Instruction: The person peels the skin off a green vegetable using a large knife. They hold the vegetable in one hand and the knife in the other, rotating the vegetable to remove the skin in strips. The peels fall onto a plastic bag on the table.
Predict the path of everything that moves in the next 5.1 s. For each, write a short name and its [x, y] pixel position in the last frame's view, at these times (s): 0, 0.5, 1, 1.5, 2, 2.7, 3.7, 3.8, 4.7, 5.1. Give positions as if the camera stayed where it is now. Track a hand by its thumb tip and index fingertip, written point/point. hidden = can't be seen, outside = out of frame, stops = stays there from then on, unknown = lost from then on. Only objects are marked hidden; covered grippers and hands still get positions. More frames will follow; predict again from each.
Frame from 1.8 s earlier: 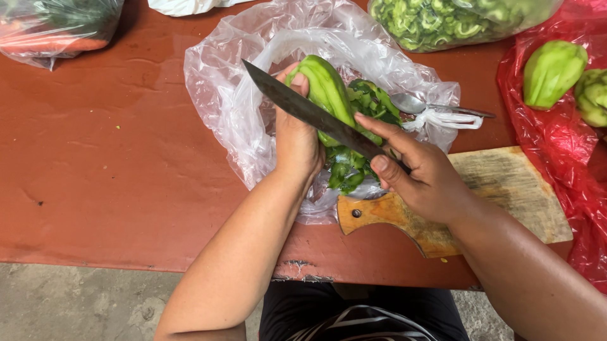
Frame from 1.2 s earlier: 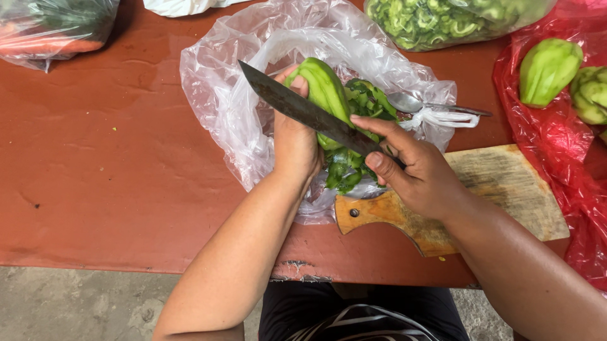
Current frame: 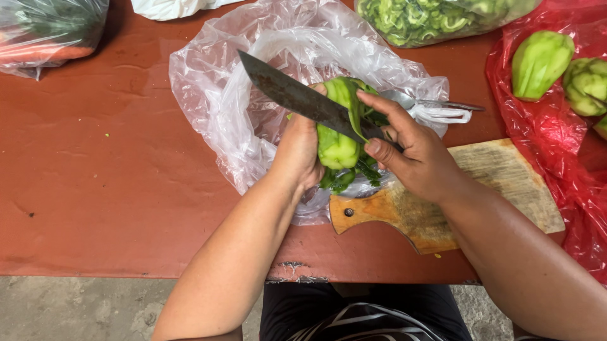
green chayote: [339, 128] [335, 133] [334, 138] [333, 138] [330, 140] [328, 142] [313, 100] [315, 98] [317, 101] [321, 100]
large knife with wooden handle: [322, 112] [324, 109] [333, 99] [339, 92] [341, 92] [341, 91] [326, 116] [325, 119] [319, 124] [321, 113]
left hand: [316, 88]/[342, 92] [318, 88]/[345, 94] [319, 91]/[345, 91] [328, 111]/[338, 78] [330, 123]/[342, 95] [335, 138]/[335, 89] [276, 72]/[304, 64] [277, 73]/[301, 63] [283, 82]/[302, 79] [284, 83]/[294, 76]
right hand: [367, 146]/[364, 97] [368, 143]/[362, 94] [375, 135]/[361, 104] [380, 135]/[363, 100] [385, 135]/[364, 98] [382, 132]/[357, 110] [380, 133]/[370, 90] [368, 160]/[357, 113] [359, 157]/[351, 117] [362, 150]/[354, 118]

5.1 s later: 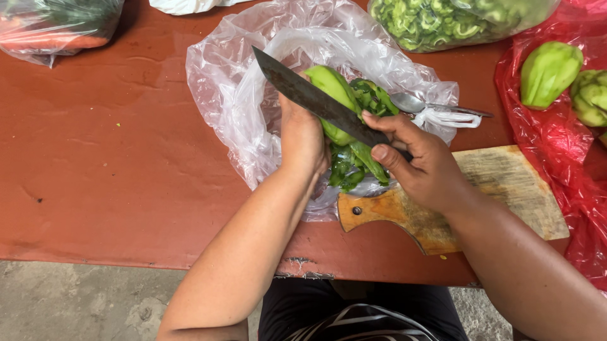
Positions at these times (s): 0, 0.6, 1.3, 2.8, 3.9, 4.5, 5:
green chayote: [333, 100] [339, 105] [343, 110] [341, 123] [333, 138] [335, 135] [312, 102]
large knife with wooden handle: [335, 113] [336, 118] [339, 112] [342, 107] [345, 101] [354, 89] [381, 88]
left hand: [297, 82]/[307, 75] [309, 78]/[321, 73] [316, 80]/[327, 77] [321, 76]/[346, 79] [330, 98]/[352, 85] [333, 109]/[348, 82] [282, 69]/[317, 64]
right hand: [374, 151]/[367, 118] [377, 153]/[365, 120] [379, 151]/[367, 111] [380, 142]/[370, 104] [384, 139]/[371, 97] [397, 134]/[371, 101] [404, 122]/[397, 73]

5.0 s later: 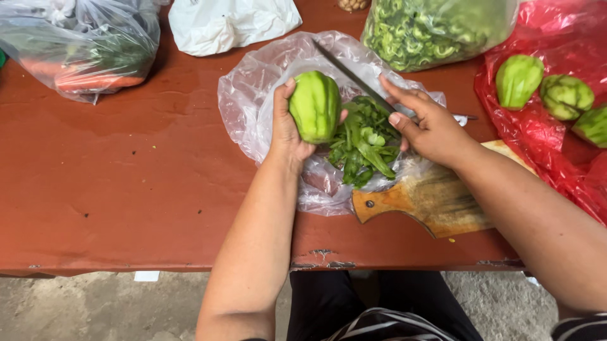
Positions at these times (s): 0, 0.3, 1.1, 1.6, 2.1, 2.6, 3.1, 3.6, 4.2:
green chayote: [315, 107] [327, 93] [324, 98] [326, 102] [330, 101] [334, 101] [336, 102] [338, 107] [339, 112]
large knife with wooden handle: [372, 93] [328, 105] [324, 113] [322, 120] [322, 118] [322, 113] [324, 116] [324, 104] [328, 94]
left hand: [290, 80]/[319, 77] [293, 68]/[324, 70] [294, 78]/[306, 81] [293, 77]/[314, 80] [303, 74]/[321, 76] [310, 76]/[323, 81] [316, 70]/[341, 81] [318, 71]/[339, 79] [326, 72]/[343, 81]
right hand: [392, 120]/[384, 80] [367, 138]/[356, 95] [359, 142]/[351, 103] [358, 143]/[349, 113] [362, 145]/[353, 103] [361, 141]/[354, 110] [366, 140]/[359, 91] [362, 134]/[357, 99] [363, 124]/[360, 91]

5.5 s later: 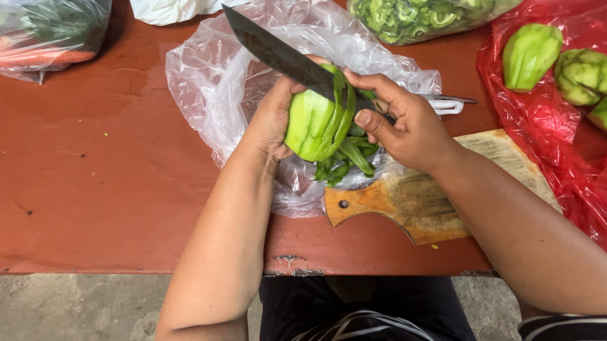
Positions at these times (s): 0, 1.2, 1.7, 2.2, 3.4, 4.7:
green chayote: [320, 114] [315, 119] [311, 124] [313, 128] [310, 96] [308, 94]
large knife with wooden handle: [315, 78] [321, 77] [321, 83] [323, 81] [353, 87] [346, 81]
left hand: [306, 74]/[325, 62] [311, 99]/[322, 64] [309, 103]/[328, 71] [313, 102]/[332, 77] [289, 86]/[286, 46] [313, 91]/[283, 59]
right hand: [355, 115]/[344, 78] [360, 112]/[339, 88] [366, 122]/[339, 91] [362, 114]/[341, 91] [381, 101]/[364, 76] [368, 112]/[343, 86]

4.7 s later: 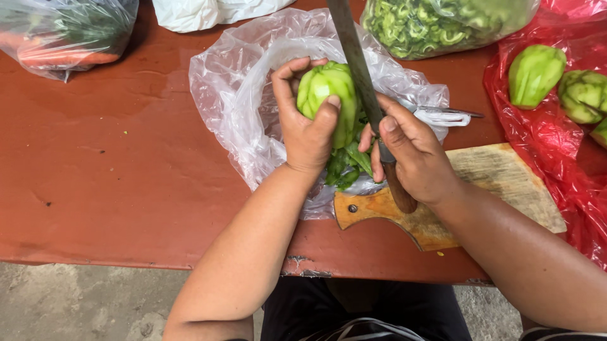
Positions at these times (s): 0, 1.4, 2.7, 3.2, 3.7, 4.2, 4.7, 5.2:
green chayote: [329, 101] [340, 106] [333, 87] [340, 93] [344, 93] [329, 91] stops
left hand: [335, 99]/[306, 67] [348, 100]/[314, 68] [337, 80]/[306, 57] [354, 91]/[316, 61] [364, 97]/[321, 61] [314, 75]/[300, 61] stops
right hand: [388, 120]/[362, 95] [388, 112]/[373, 93] [396, 105]/[376, 78] [387, 111]/[373, 76] [387, 108]/[374, 76] [390, 108]/[368, 85] [388, 111]/[369, 84] [383, 109]/[366, 82]

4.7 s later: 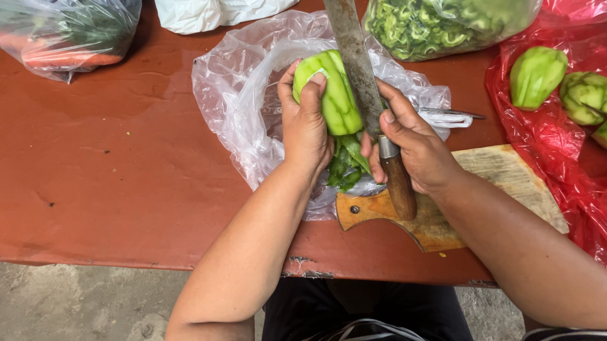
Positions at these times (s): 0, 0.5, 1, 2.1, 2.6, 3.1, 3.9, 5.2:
large knife with wooden handle: [365, 93] [364, 91] [371, 91] [341, 93] [351, 85] [352, 83] [376, 90] [323, 123]
left hand: [317, 78]/[302, 63] [315, 79]/[300, 64] [338, 85]/[314, 66] [322, 85]/[284, 70] [339, 89]/[296, 71] [343, 88]/[297, 70] [286, 62]/[318, 62] [314, 70]/[326, 74]
right hand: [388, 111]/[369, 84] [384, 110]/[366, 83] [387, 107]/[372, 77] [369, 133]/[357, 94] [373, 118]/[360, 85] [373, 118]/[364, 83] [384, 126]/[375, 84] [359, 155]/[350, 102]

